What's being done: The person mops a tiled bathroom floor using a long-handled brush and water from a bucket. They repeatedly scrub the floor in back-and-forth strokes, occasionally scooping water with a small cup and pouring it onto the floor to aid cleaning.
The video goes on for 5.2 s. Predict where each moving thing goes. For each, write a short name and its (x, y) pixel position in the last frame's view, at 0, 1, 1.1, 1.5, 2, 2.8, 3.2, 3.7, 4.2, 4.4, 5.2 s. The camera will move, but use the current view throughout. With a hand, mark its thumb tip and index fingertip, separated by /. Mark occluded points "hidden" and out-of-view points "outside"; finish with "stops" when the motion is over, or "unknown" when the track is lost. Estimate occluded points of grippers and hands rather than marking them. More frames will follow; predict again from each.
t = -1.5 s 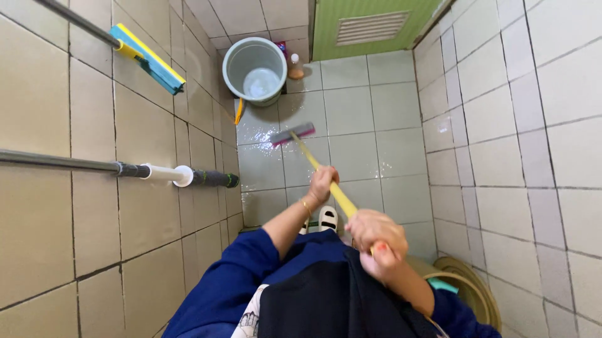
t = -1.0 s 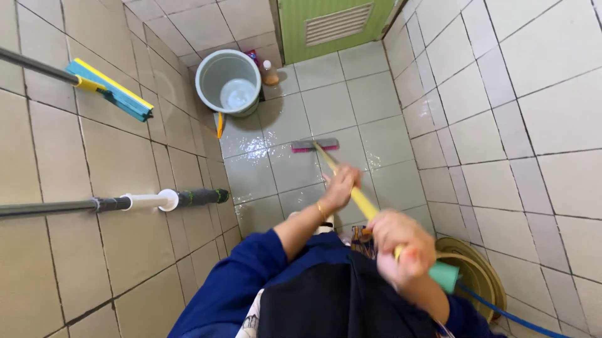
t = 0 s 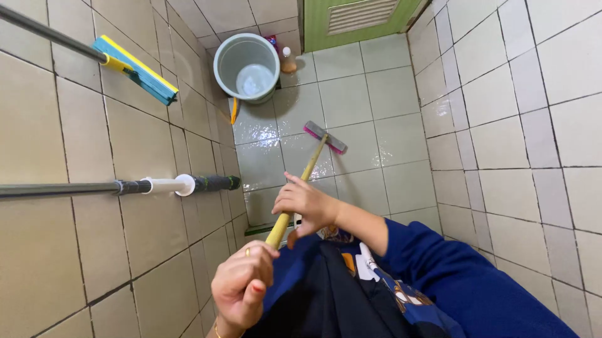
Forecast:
yellow-handled floor brush with gray and pink head: (309, 167) (301, 168) (296, 177) (324, 146) (353, 166) (393, 157) (399, 189) (426, 194) (447, 213) (451, 223) (406, 235)
left hand: (264, 279)/(262, 297) (240, 281)/(248, 300) (226, 311)/(238, 328) (289, 228)/(293, 242) (345, 267)/(332, 281) (363, 205)/(361, 218) (409, 243)/(385, 262) (444, 249)/(417, 262) (440, 249)/(407, 259) (482, 262)/(436, 273) (475, 267)/(452, 282)
right hand: (292, 246)/(276, 214) (278, 206)/(288, 209) (272, 217)/(281, 220) (303, 173)/(311, 177) (323, 192)/(329, 201) (352, 170)/(352, 176) (352, 197)/(358, 209) (377, 192)/(381, 203) (393, 204)/(398, 215) (391, 206)/(392, 221) (370, 209)/(376, 224)

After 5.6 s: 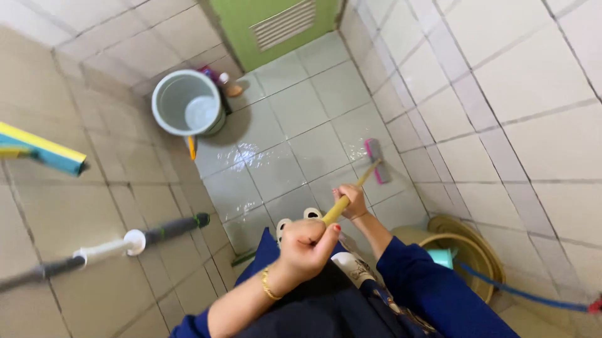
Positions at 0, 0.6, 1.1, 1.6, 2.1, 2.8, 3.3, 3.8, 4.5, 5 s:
yellow-handled floor brush with gray and pink head: (363, 178) (308, 152) (277, 158) (266, 169) (282, 180) (311, 193) (360, 184) (365, 215) (367, 217) (323, 205)
left hand: (335, 228)/(314, 250) (263, 210)/(253, 240) (250, 223)/(244, 249) (244, 222)/(235, 254) (266, 196)/(256, 227) (323, 220)/(296, 246) (328, 228)/(301, 248) (336, 245)/(312, 262) (323, 234)/(302, 253) (279, 235)/(261, 260)
right hand: (335, 191)/(342, 199) (300, 172)/(310, 176) (283, 178)/(289, 182) (279, 184)/(290, 189) (287, 171)/(298, 180) (307, 181)/(312, 191) (328, 189)/(335, 197) (329, 208)/(335, 220) (332, 210)/(334, 220) (287, 205)/(295, 216)

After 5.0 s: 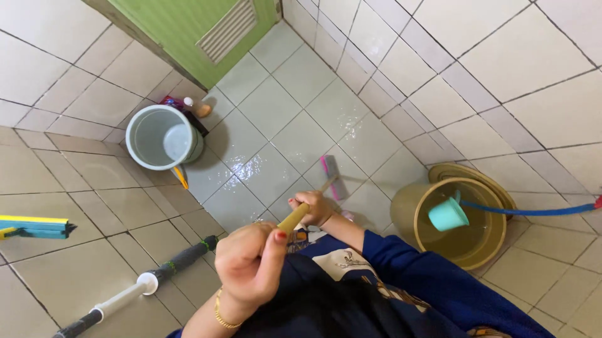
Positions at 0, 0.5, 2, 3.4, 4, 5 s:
yellow-handled floor brush with gray and pink head: (322, 190) (309, 168) (225, 173) (300, 150) (307, 152) (259, 201)
left hand: (280, 231)/(270, 261) (262, 230)/(266, 257) (192, 251)/(194, 278) (345, 135)/(353, 150) (364, 131)/(356, 167) (305, 172)/(317, 198)
right hand: (292, 201)/(302, 209) (292, 188)/(300, 195) (251, 202)/(261, 200) (367, 197)/(379, 183) (419, 184)/(396, 194) (333, 238)/(335, 254)

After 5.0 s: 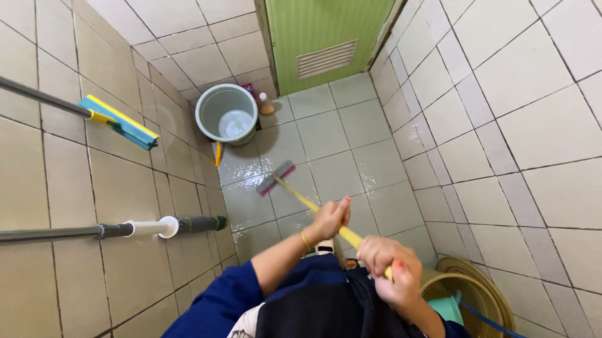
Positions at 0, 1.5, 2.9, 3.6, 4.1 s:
yellow-handled floor brush with gray and pink head: (308, 203) (288, 205) (305, 181) (319, 170) (342, 182)
left hand: (347, 199)/(344, 226) (319, 206)/(321, 225) (336, 190)/(331, 211) (349, 180)/(340, 203) (366, 182)/(363, 208)
right hand: (388, 259)/(380, 275) (361, 261)/(351, 271) (371, 244)/(358, 255) (388, 235)/(368, 243) (418, 243)/(395, 245)

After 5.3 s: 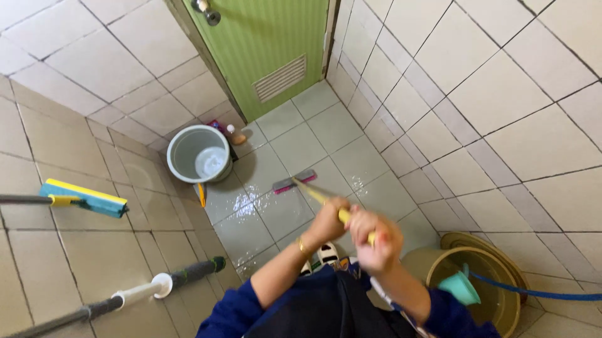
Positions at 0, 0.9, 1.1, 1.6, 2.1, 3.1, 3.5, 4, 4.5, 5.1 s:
yellow-handled floor brush with gray and pink head: (317, 195) (300, 178) (307, 199) (309, 191) (320, 174) (340, 182) (346, 206) (328, 189) (308, 167) (277, 171)
left hand: (351, 216)/(349, 215) (332, 198)/(322, 202) (340, 220)/(329, 225) (343, 215)/(335, 218) (351, 199)/(343, 203) (360, 214)/(352, 218) (366, 242)/(354, 246) (350, 223)/(340, 222) (335, 197)/(327, 198) (310, 189)/(302, 192)
right hand: (381, 231)/(363, 246) (337, 223)/(327, 236) (346, 250)/(334, 260) (348, 234)/(340, 248) (369, 217)/(352, 233) (367, 237)/(356, 247) (382, 278)/(367, 284) (364, 247)/(360, 261) (347, 219)/(337, 230) (308, 218)/(309, 226)

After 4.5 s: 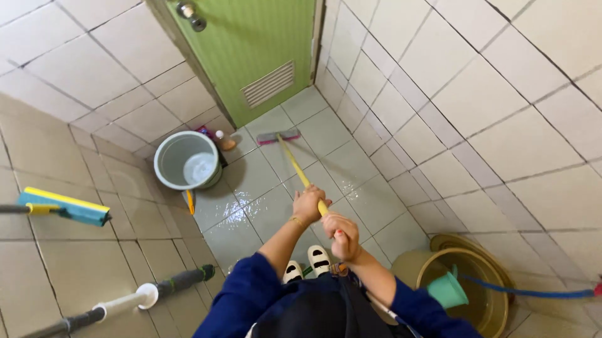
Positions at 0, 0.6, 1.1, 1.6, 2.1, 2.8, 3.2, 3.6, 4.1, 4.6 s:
yellow-handled floor brush with gray and pink head: (301, 175) (270, 180) (279, 209) (299, 211) (329, 226) (350, 204) (351, 216) (335, 185) (319, 177) (303, 211)
left hand: (330, 204)/(322, 204) (304, 196)/(297, 199) (323, 206)/(317, 212) (340, 220)/(334, 226) (358, 250)/(349, 255) (362, 234)/(355, 234) (363, 247)/(354, 248) (348, 213)/(342, 213) (345, 197)/(338, 199) (333, 232)/(327, 237)
right hand: (340, 230)/(330, 239) (300, 229)/(301, 237) (334, 231)/(323, 247) (353, 256)/(340, 263) (379, 298)/(365, 304) (389, 274)/(373, 282) (393, 287)/(382, 298) (369, 245)/(356, 253) (363, 227)/(351, 236) (355, 275)/(342, 285)

